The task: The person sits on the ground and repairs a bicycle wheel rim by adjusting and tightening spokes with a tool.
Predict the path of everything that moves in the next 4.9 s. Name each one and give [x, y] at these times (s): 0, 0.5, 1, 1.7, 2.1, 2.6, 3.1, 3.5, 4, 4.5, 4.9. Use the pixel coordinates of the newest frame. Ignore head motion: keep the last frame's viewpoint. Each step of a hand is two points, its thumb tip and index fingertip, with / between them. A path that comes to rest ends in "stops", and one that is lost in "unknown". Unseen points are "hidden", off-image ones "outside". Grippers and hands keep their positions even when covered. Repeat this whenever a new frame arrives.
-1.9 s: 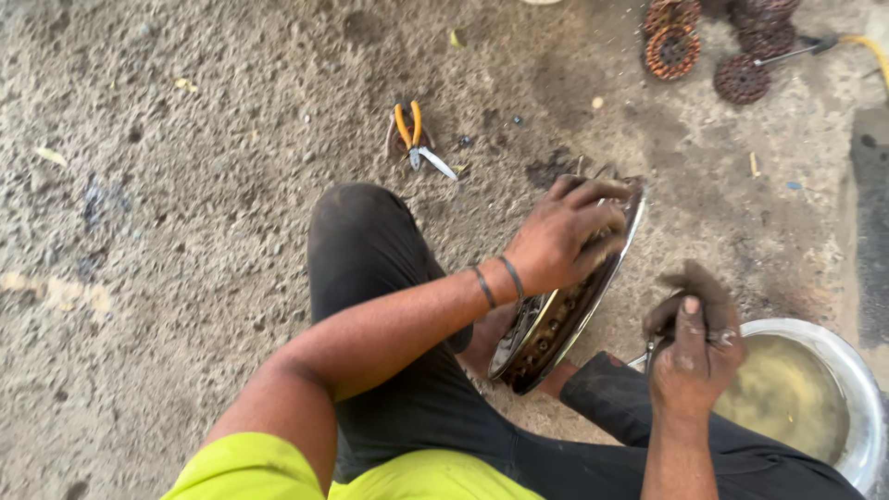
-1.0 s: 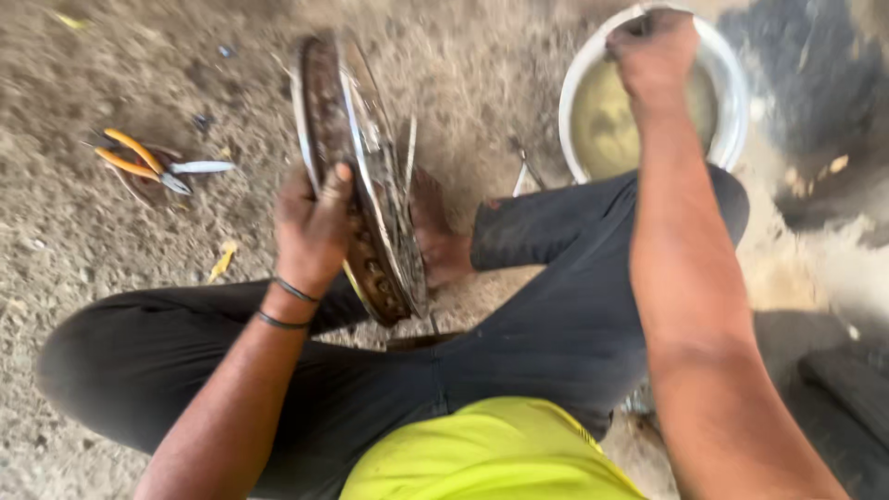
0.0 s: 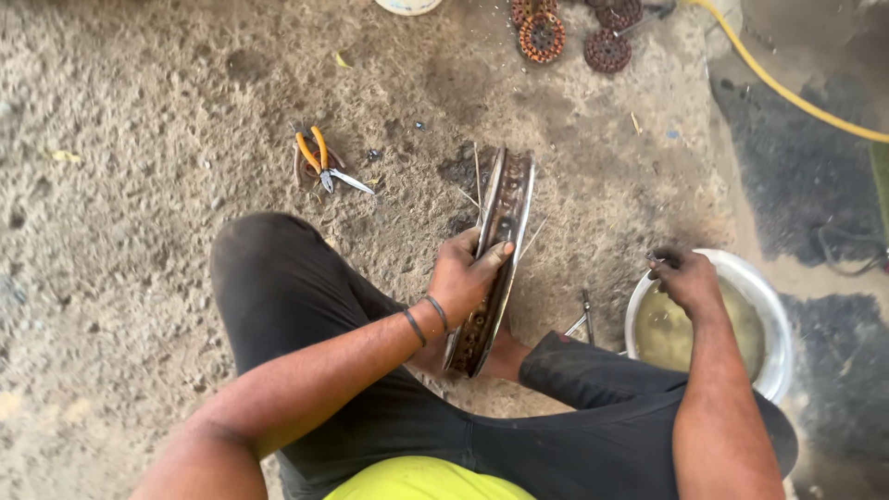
rusty spoked metal wheel rim: [492, 261] [482, 269] [472, 265] [483, 261] [483, 262] [486, 265] [474, 265] [474, 263] [484, 266] [470, 264] [469, 258]
left hand: [512, 244]/[507, 248] [512, 199]/[509, 211] [500, 193]/[485, 207] [516, 188]/[508, 197] [508, 196]/[502, 204] [517, 195]/[509, 199] [495, 198]/[491, 204] [499, 198]/[489, 206] [512, 201]/[496, 206] [490, 201]/[481, 216] [474, 192]/[473, 221]
right hand: [652, 265]/[652, 253] [572, 248]/[566, 237] [509, 225]/[502, 215] [507, 230]/[501, 214] [533, 209]/[528, 207] [537, 192]/[527, 192] [544, 230]/[545, 215] [544, 194]/[545, 186] [541, 181]/[538, 174] [514, 211]/[512, 212] [514, 234]/[509, 225]

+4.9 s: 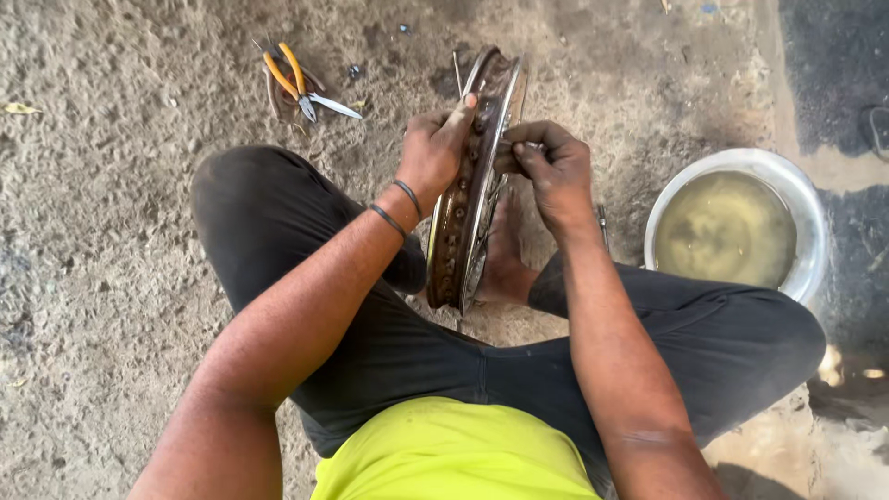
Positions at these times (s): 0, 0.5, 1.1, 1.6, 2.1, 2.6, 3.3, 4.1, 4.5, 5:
rusty spoked metal wheel rim: [472, 181] [473, 176] [473, 178] [483, 181] [491, 177] [486, 184] stops
left hand: [472, 100]/[474, 137] [490, 111]/[483, 128] [494, 112]/[491, 133] [510, 114]/[499, 134] [501, 105]/[499, 135] [509, 104]/[500, 121] [508, 101]/[507, 119] [514, 102]/[506, 115] [511, 95]/[502, 119] [509, 93]/[505, 114]
right hand: [521, 148]/[515, 138] [488, 168]/[497, 164] [497, 166]/[504, 165] [550, 108]/[541, 98] [568, 32]/[562, 30] [539, 104]/[538, 104] [498, 149]/[494, 141] [609, 105]/[564, 111] [586, 18]/[566, 33] [531, 104]/[536, 105]

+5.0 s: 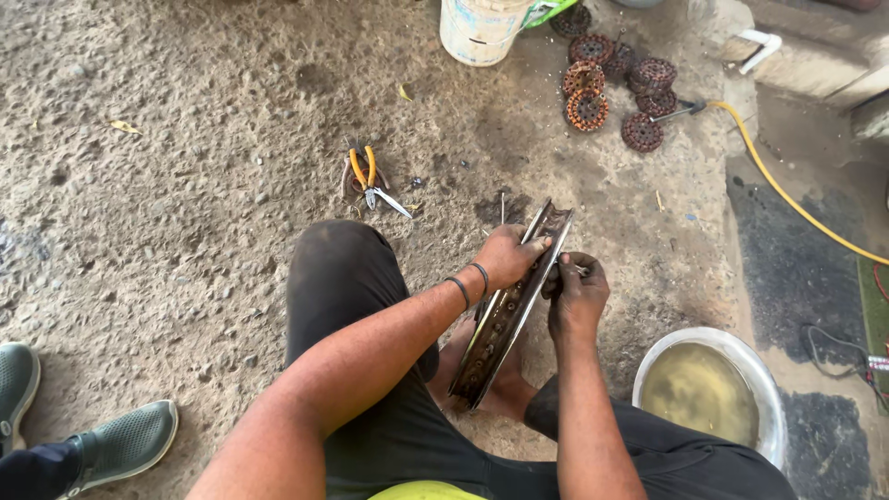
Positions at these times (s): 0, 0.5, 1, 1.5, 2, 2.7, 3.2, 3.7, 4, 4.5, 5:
right hand: [563, 255]/[565, 257] [538, 276]/[528, 266] [541, 274]/[535, 269] [552, 270]/[541, 269] [552, 273]/[547, 273] [546, 275]/[541, 276] [630, 237]/[598, 226] [595, 238]/[585, 246] [567, 249]/[564, 252] [536, 280]/[527, 270] [536, 278]/[520, 275]

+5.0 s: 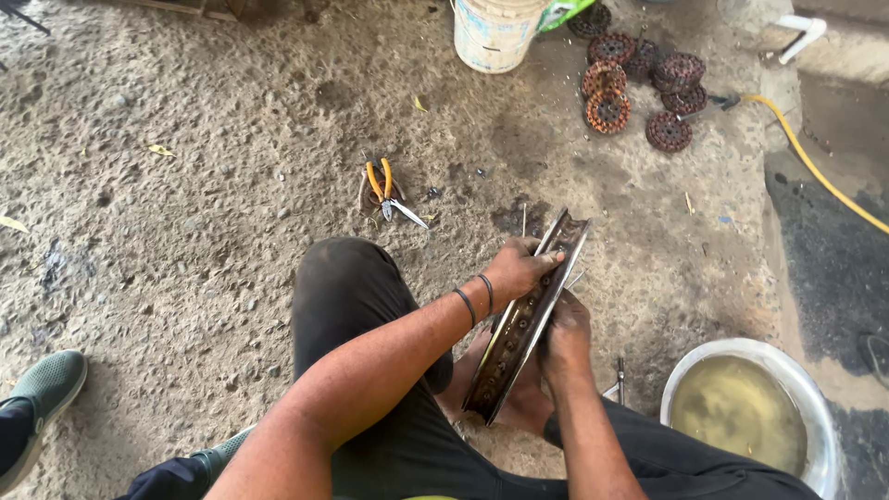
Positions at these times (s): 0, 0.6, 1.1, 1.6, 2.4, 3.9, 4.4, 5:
left hand: [562, 257]/[555, 269] [570, 268]/[561, 282] [560, 261]/[558, 274] [560, 249]/[553, 270] [555, 256]/[551, 289] [551, 248]/[548, 273] [557, 257]/[553, 279] [553, 242]/[547, 267]
right hand: [552, 291]/[536, 287] [665, 278]/[625, 268] [604, 266]/[593, 269] [556, 293]/[560, 286] [644, 275]/[621, 260] [555, 295]/[560, 289] [629, 216]/[614, 216] [574, 259]/[572, 261]

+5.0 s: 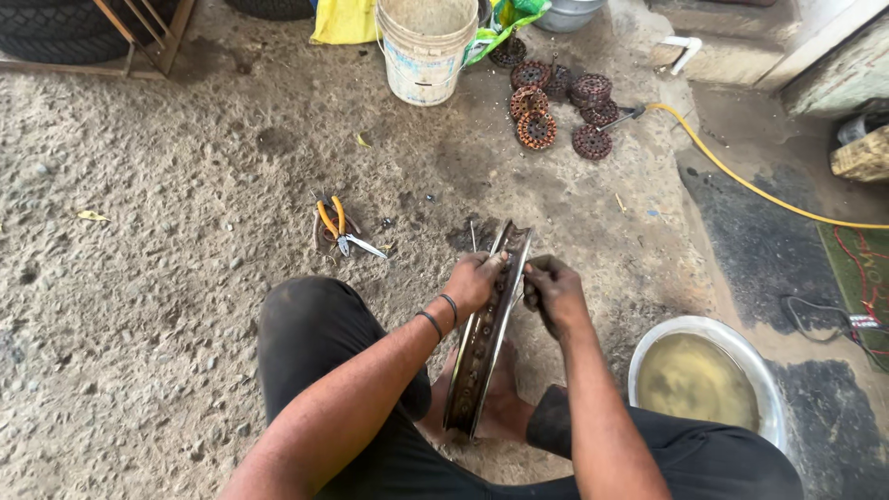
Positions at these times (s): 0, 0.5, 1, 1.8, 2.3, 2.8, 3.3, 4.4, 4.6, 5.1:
left hand: [504, 254]/[502, 279] [507, 256]/[507, 275] [511, 266]/[502, 290] [509, 255]/[501, 279] [508, 261]/[507, 281] [519, 273]/[511, 296] [510, 261]/[502, 287] [509, 273]/[508, 286] [507, 276]/[508, 295] [510, 259]/[508, 281]
right hand: [526, 267]/[524, 270] [510, 302]/[498, 296] [586, 285]/[551, 285] [527, 280]/[530, 280] [517, 299]/[519, 293] [581, 228]/[569, 231] [531, 269]/[533, 269] [578, 254]/[573, 249] [573, 238]/[559, 233] [533, 269]/[535, 278]

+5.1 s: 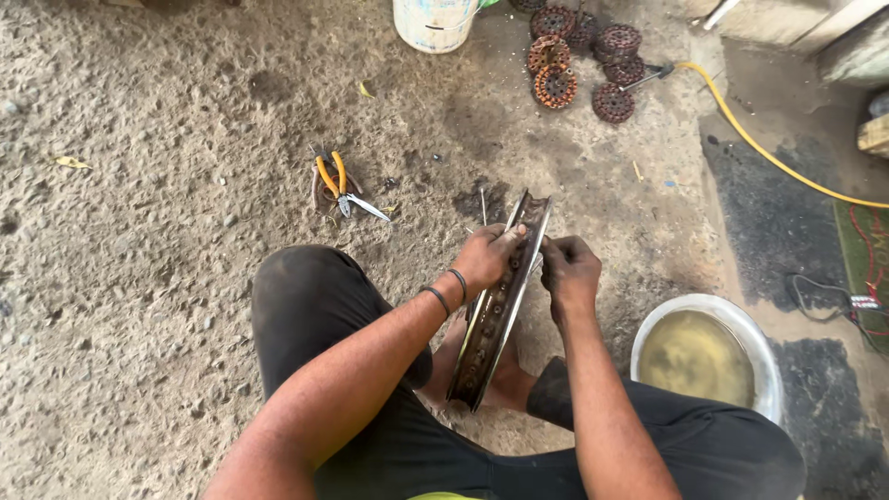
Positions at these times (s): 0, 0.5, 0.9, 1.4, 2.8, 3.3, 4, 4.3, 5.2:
rusty spoked metal wheel rim: [499, 300] [506, 299] [511, 300] [519, 300] [513, 298] stops
left hand: [523, 229]/[518, 252] [532, 230]/[528, 232] [538, 228]/[529, 243] [544, 226]/[531, 247] [543, 222]/[537, 248] [546, 219]/[538, 239] [554, 221]/[543, 233] [553, 225]/[539, 254] [555, 211]/[541, 231]
right hand: [545, 239]/[547, 249] [534, 274]/[523, 261] [604, 260]/[566, 262] [579, 209]/[563, 210] [606, 177]/[582, 177] [559, 231]/[563, 227] [549, 262]/[546, 248] [620, 177]/[599, 178] [534, 265]/[532, 240]

